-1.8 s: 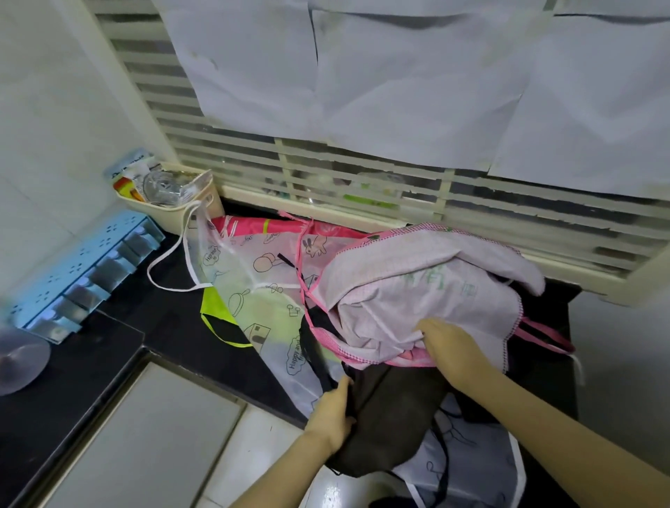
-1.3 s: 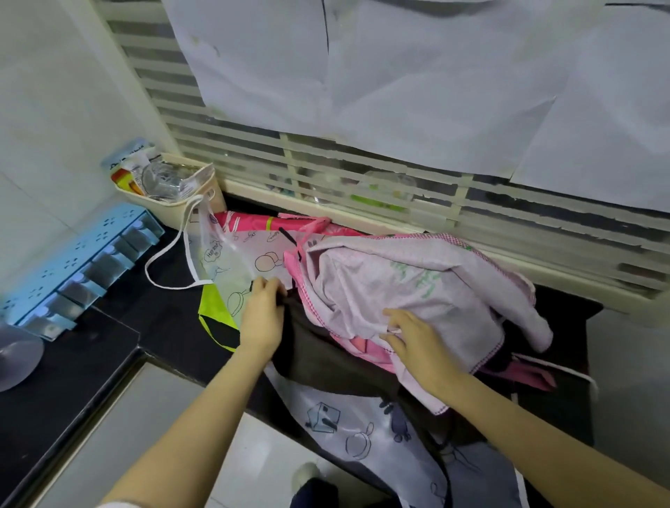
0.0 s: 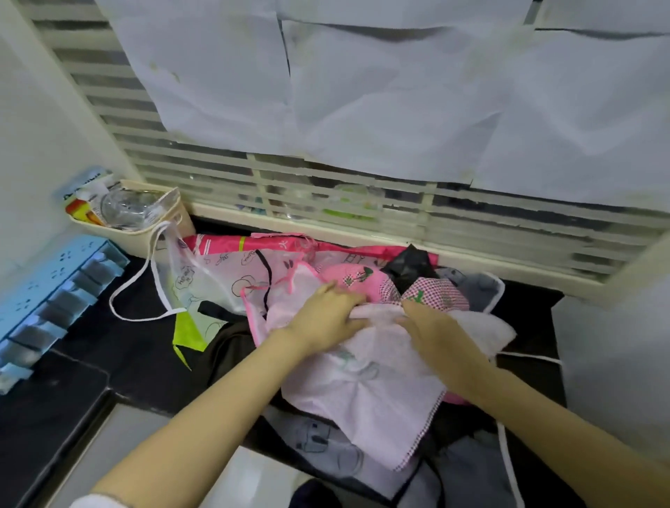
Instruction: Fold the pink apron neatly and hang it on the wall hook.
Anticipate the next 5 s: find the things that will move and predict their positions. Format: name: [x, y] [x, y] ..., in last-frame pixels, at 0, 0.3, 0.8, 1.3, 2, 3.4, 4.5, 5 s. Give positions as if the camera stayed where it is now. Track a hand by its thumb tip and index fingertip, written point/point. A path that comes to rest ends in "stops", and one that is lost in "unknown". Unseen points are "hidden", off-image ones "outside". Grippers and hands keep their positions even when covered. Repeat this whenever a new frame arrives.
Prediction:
pink checkered apron: [372, 351] [392, 376] [394, 481] outside outside outside [324, 372] [331, 370]
left hand: [368, 319]/[363, 305] [404, 382]/[387, 372] [330, 503]/[340, 497] outside outside outside [365, 355]/[360, 315] [370, 367]/[370, 320]
right hand: [393, 304]/[400, 319] [440, 407]/[434, 380] [450, 426]/[429, 412] outside outside [448, 401]/[447, 382] [385, 339]/[416, 284] [492, 324]/[486, 326]

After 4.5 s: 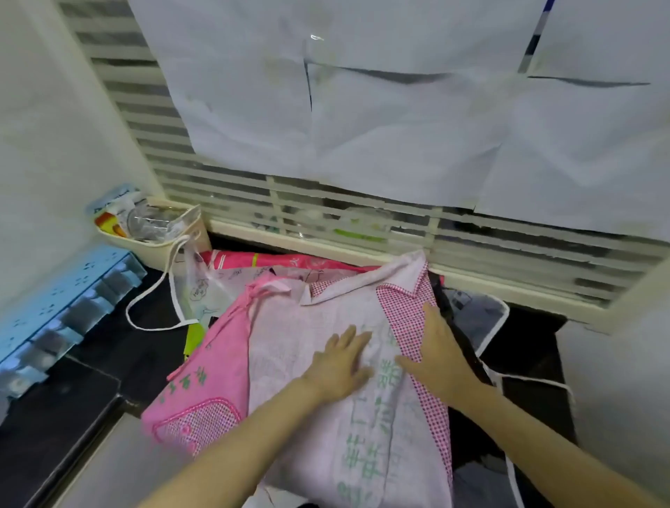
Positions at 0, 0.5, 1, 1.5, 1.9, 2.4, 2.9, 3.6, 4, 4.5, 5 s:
pink checkered apron: [330, 382] [336, 381] [351, 385] [347, 382] [334, 373] [291, 341] [292, 335] [306, 346] [311, 354] [306, 375] [295, 399]
left hand: [370, 367]/[366, 328] [375, 381]/[375, 335] [383, 379]/[386, 340] [253, 338]/[235, 320] [256, 355]/[248, 344] [180, 262]/[192, 264] [285, 296]/[296, 275] [334, 331]/[348, 307] [365, 362]/[371, 348] [380, 446]/[381, 422] outside/[393, 492]
right hand: [390, 352]/[421, 300] [493, 341]/[488, 343] [421, 372]/[411, 337] [359, 316]/[347, 296] [299, 306]/[293, 273] [318, 253]/[323, 252] [335, 307]/[319, 270] [471, 279]/[469, 277] [446, 367]/[462, 348] [409, 481]/[417, 486] [403, 483]/[409, 475]

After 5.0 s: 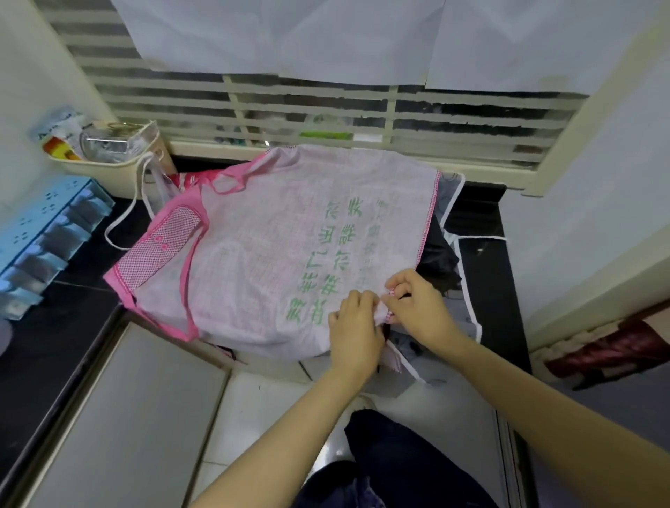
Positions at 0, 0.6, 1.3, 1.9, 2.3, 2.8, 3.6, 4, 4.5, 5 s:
pink checkered apron: [288, 251] [286, 270] [296, 287] [328, 245] [341, 205] [326, 206] [336, 225] [339, 247] [342, 244] [337, 237]
left hand: [371, 323]/[376, 306] [328, 348]/[332, 347] [318, 381]/[313, 378] [256, 194]/[250, 196] [282, 135]/[285, 136] [336, 208]/[340, 196] [347, 295]/[370, 268] [368, 306]/[394, 280] [312, 289]/[313, 265] [254, 269]/[255, 253]
right hand: [383, 294]/[386, 287] [365, 319]/[370, 289] [442, 308]/[443, 316] [439, 170]/[439, 181] [444, 126]/[442, 136] [417, 191]/[442, 193] [479, 233]/[485, 252] [481, 267]/[475, 259] [382, 267]/[376, 244] [303, 240]/[277, 220]

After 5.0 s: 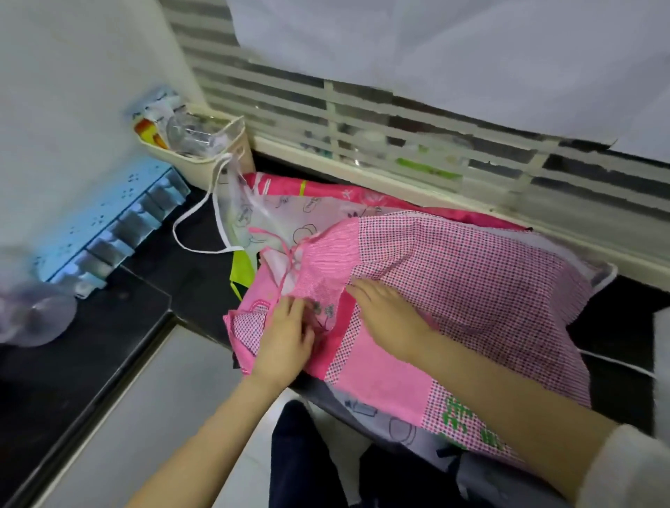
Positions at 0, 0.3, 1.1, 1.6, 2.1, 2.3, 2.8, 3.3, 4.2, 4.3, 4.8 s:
pink checkered apron: [414, 319] [408, 316] [388, 310] [374, 309] [339, 313] [335, 313] [326, 315] [338, 311] [336, 312] [337, 311] [321, 299]
left hand: [305, 330]/[310, 309] [285, 327]/[273, 298] [269, 306]/[283, 301] [223, 257]/[215, 280] [213, 252]/[204, 248] [239, 270]/[233, 248] [173, 262]/[165, 256] [208, 314]/[218, 303] [177, 280]/[189, 285] [163, 268]/[171, 273] [153, 252]/[144, 237]
right hand: [369, 309]/[345, 276] [275, 316]/[271, 293] [274, 279]/[276, 281] [278, 281]/[282, 263] [222, 241]/[228, 255] [200, 221]/[211, 224] [204, 221]/[208, 226] [236, 261]/[235, 254] [274, 257]/[281, 259] [276, 263]/[274, 256] [246, 272]/[252, 272]

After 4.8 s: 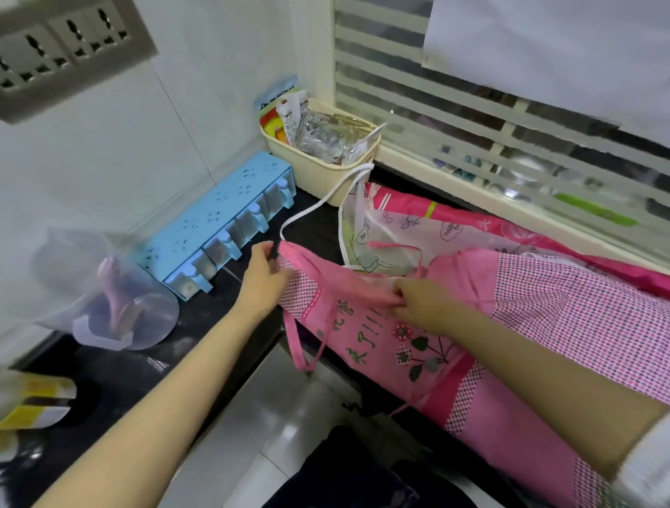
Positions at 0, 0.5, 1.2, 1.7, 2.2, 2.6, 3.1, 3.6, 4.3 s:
pink checkered apron: [502, 356] [499, 355] [489, 351] [483, 347] [483, 342] [475, 335] [476, 337] [490, 335] [533, 373]
left hand: [290, 266]/[275, 246] [300, 305]/[295, 306] [321, 283]/[336, 274] [351, 276]/[348, 271] [353, 262]/[350, 261] [343, 278]/[338, 284] [334, 310]/[335, 286] [322, 306]/[338, 271] [494, 481]/[512, 432]
right hand: [389, 303]/[399, 305] [403, 293]/[396, 281] [399, 278]/[388, 275] [399, 278]/[396, 280] [402, 275]/[396, 268] [392, 267]/[388, 264] [363, 320]/[364, 300] [385, 334]/[377, 313] outside/[561, 492]

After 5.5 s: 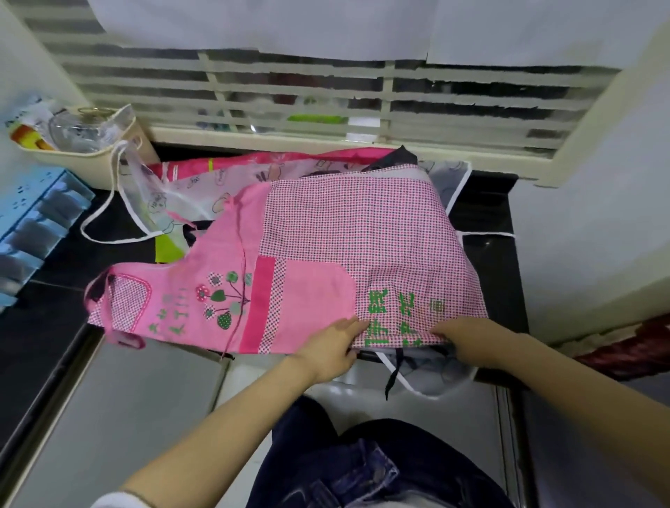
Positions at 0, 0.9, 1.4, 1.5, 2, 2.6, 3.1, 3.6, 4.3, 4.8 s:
pink checkered apron: [319, 267] [319, 264] [301, 261] [299, 259] [286, 248] [277, 241] [280, 245] [286, 247] [293, 255] [301, 255]
left hand: [349, 349]/[367, 318] [238, 265]/[235, 265] [249, 186]/[249, 166] [259, 193]/[261, 168] [254, 185]/[238, 186] [265, 192]/[265, 185] [274, 202]/[264, 188] [267, 200]/[259, 188] [276, 196]/[268, 191] [214, 175]/[220, 165]
right hand: [448, 352]/[428, 339] [324, 249]/[309, 241] [272, 187]/[285, 182] [266, 189]/[282, 184] [262, 187]/[271, 174] [261, 190]/[256, 164] [271, 192]/[269, 172] [277, 190]/[277, 184] [286, 197]/[266, 179] [302, 188]/[285, 180]

